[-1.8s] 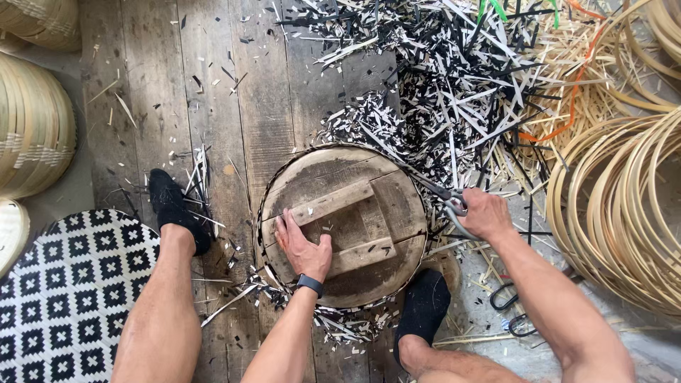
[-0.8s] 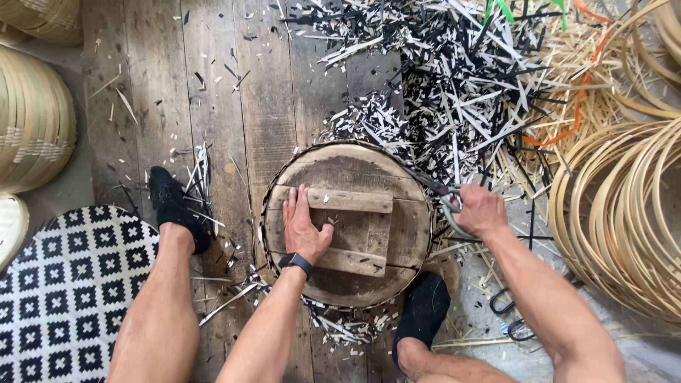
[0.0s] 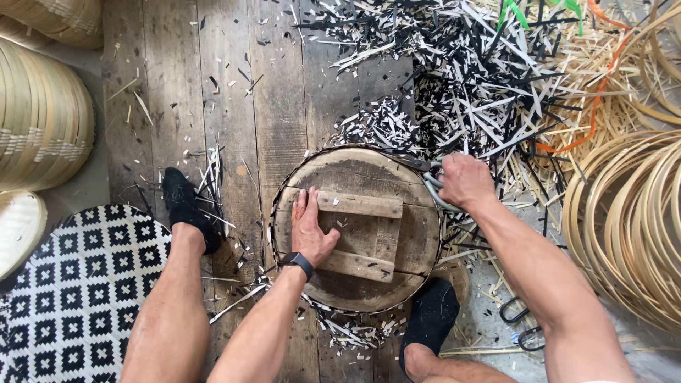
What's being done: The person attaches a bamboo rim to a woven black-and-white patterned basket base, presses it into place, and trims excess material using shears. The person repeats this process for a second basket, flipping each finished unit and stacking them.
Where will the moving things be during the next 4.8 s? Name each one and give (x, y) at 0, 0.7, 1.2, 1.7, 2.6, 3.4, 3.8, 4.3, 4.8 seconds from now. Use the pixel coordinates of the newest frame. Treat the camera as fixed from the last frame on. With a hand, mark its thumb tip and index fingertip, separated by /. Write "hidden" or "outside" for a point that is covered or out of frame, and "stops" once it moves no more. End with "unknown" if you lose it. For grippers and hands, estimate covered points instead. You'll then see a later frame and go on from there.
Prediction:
grey-handled metal shears: (428, 170) (450, 195) (430, 175) (452, 197) (440, 184) (427, 167) (464, 193) (441, 177) (443, 191)
left hand: (333, 228)/(313, 185) (332, 238)/(300, 225) (333, 242)/(302, 221) (329, 233)/(288, 219) (332, 235)/(292, 220) (338, 238)/(294, 219) (329, 236)/(294, 201) (332, 235)/(295, 199) (330, 224)/(306, 186)
right hand: (442, 179)/(454, 170) (459, 203)/(474, 207) (443, 186)/(458, 181) (451, 213)/(475, 200) (450, 193)/(462, 189) (443, 179)/(455, 166) (470, 206)/(484, 198) (458, 187)/(466, 187) (450, 201)/(465, 199)

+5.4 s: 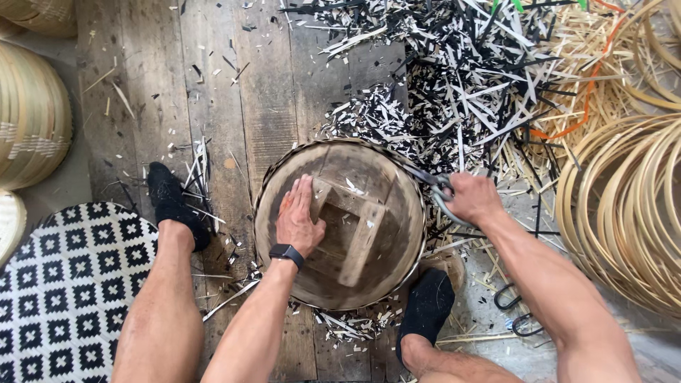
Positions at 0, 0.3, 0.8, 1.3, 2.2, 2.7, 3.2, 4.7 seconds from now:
grey-handled metal shears: (434, 184) (432, 190) (426, 184) (436, 188) (424, 175) (435, 221) (430, 200) (421, 179)
left hand: (318, 219)/(307, 176) (330, 209)/(326, 169) (333, 209)/(329, 171) (335, 209)/(330, 170) (333, 214)/(344, 174) (319, 227)/(283, 208) (316, 230)/(285, 208) (317, 208)/(299, 178)
right hand: (445, 190)/(459, 193) (431, 206)/(450, 193) (429, 203)/(450, 192) (441, 201)/(459, 205) (437, 185)/(451, 184) (431, 230)/(451, 230) (438, 210)/(453, 210) (430, 192)/(448, 189)

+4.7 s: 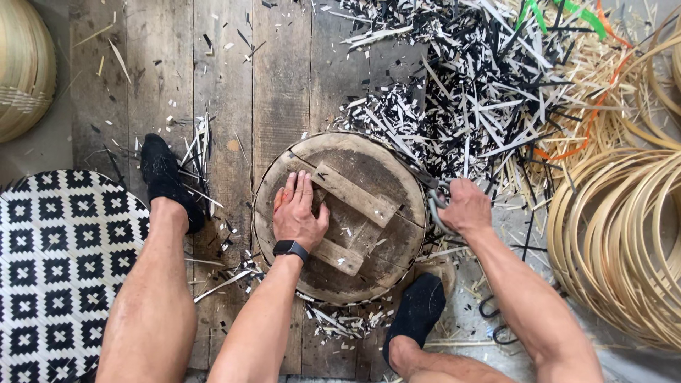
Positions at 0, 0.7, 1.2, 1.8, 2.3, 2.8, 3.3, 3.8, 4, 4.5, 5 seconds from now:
grey-handled metal shears: (432, 186) (428, 166) (421, 149) (431, 130) (467, 174) stops
round wooden mold with handle: (339, 218) (340, 218) (340, 216) (339, 214) (338, 221) (342, 221) (340, 211) (345, 205) (344, 210) (347, 215) (351, 198)
black-and-white woven basket with bamboo rim: (339, 219) (340, 219) (340, 217) (339, 215) (338, 222) (342, 222) (340, 212) (345, 206) (344, 211) (347, 216) (351, 200)
left hand: (321, 206)/(305, 174) (322, 206)/(305, 174) (322, 205)/(305, 172) (322, 202)/(304, 171) (355, 135)/(348, 125) (372, 143)/(363, 133) (285, 148)/(276, 151) (283, 145)/(272, 147) (272, 166)/(262, 170) (261, 233)/(261, 238) (326, 283)/(320, 280)
right hand: (433, 197)/(452, 196) (437, 172)/(451, 169) (434, 151)/(445, 153) (424, 144)/(447, 145) (423, 203)/(430, 196) (417, 201)/(420, 202) (425, 199)/(432, 195) (427, 94)/(424, 98) (453, 153)/(451, 158) (421, 246)/(418, 245) (425, 244)/(421, 239)

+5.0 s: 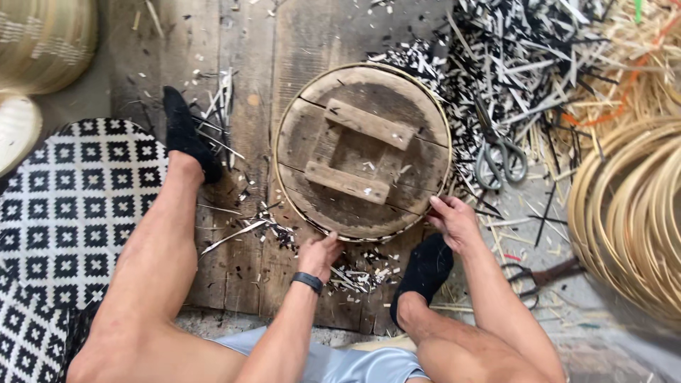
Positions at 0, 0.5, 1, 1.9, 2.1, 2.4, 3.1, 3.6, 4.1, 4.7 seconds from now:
round wooden mold with handle: (362, 151) (360, 151) (369, 154) (367, 134) (385, 140) (398, 129) (382, 172) (450, 173) hidden hidden
black-and-white woven basket with bamboo rim: (362, 153) (361, 155) (369, 158) (348, 114) (380, 113) (375, 122) (191, 60) (334, 163) (375, 175) (379, 171)
left hand: (333, 233)/(328, 233) (342, 239)/(343, 239) (330, 230)/(330, 229) (283, 213)/(262, 158) (320, 184)/(292, 129) (331, 158)/(312, 112) outside (237, 98)/(240, 105) (297, 109)/(289, 94) (237, 67)/(234, 66)
right hand: (434, 199)/(432, 196) (433, 198)/(434, 201) (488, 166)/(487, 169) (349, 169)/(352, 146) (374, 157)/(380, 137) (407, 163)/(402, 141) (418, 193)/(389, 171) (445, 220)/(424, 213) (457, 222)/(459, 219) (456, 229)/(455, 223)

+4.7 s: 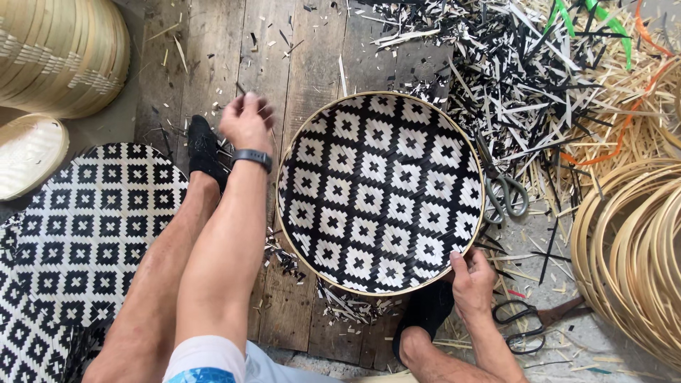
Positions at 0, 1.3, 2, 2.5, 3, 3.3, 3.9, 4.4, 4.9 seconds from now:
round wooden mold with handle: hidden (405, 188) (400, 163) (400, 163) (400, 163) hidden hidden hidden hidden
black-and-white woven basket with bamboo rim: (380, 194) outside (169, 5) stops
flat round black-and-white woven mat: (104, 234) (104, 234) (104, 221) (86, 222) (319, 139) (370, 170) (369, 164) stops
left hand: (251, 95)/(249, 94) (202, 78)/(209, 67) (166, 216)/(133, 183) (92, 262)/(98, 263) (275, 264)/(288, 238) (362, 270)/(366, 229) (275, 170)/(265, 162) (296, 117)/(285, 121) (296, 114)/(282, 121)
right hand: (455, 253)/(454, 247) (437, 243)/(432, 255) (393, 245)/(382, 255) (398, 267)/(393, 267) (479, 219)/(443, 212) (448, 200)/(450, 190) (451, 192)/(454, 187) (417, 236)/(414, 237) (417, 239)/(413, 237)

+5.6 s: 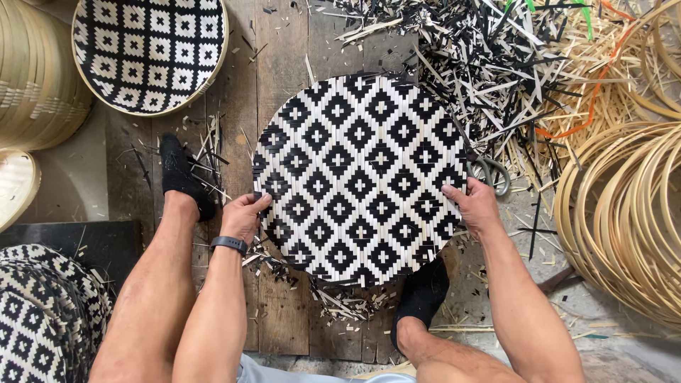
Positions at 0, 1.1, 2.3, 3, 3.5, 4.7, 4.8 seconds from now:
flat round black-and-white woven mat: (360, 180) (361, 166) (351, 197) stops
thin bamboo hoop: hidden hidden outside (392, 221) (414, 312) (430, 266) (425, 256)
left hand: (268, 197)/(266, 197) (350, 251)/(350, 250) (407, 310)/(398, 289) (246, 190)/(274, 204) (273, 206)/(338, 234) (291, 201)/(313, 230) (272, 202)/(296, 231)
right hand: (445, 189)/(449, 187) (487, 221)/(488, 215) outside (477, 237)/(523, 161) (329, 240)/(392, 215) (410, 157)/(462, 157) (452, 124)/(503, 137)

